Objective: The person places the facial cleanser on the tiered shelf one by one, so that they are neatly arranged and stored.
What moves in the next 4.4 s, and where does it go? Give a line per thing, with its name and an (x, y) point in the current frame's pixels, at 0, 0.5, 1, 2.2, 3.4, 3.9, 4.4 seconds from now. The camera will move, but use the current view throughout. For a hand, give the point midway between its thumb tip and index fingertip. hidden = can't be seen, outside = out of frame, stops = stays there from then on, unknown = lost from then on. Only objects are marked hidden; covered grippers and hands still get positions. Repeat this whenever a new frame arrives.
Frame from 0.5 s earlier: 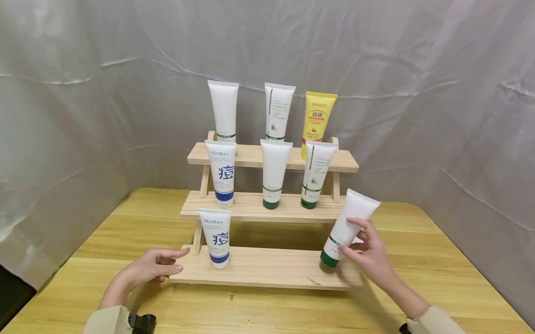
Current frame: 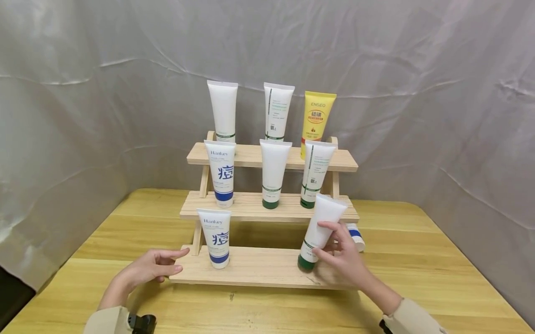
white tube with green cap: (320, 233) (293, 235) (279, 232) (270, 236) stops
right hand: (317, 238) (291, 241) (276, 238) (269, 246) (312, 254) (339, 255) (357, 249)

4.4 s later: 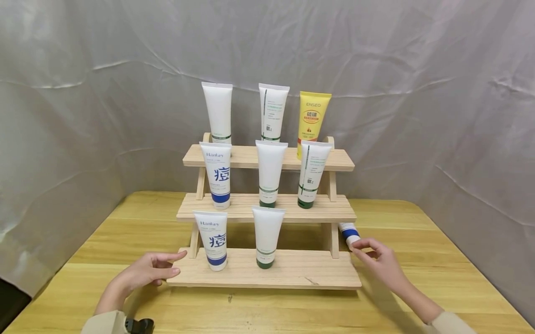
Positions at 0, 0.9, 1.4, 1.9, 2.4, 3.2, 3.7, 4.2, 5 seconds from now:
white tube with blue band: (349, 233) (349, 233) (349, 233) (350, 233) (350, 235) (363, 226) (377, 223) (385, 222) (355, 229)
right hand: (355, 249) (355, 229) (354, 225) (347, 223) (350, 229) (362, 226) (377, 221) (383, 225) (353, 232)

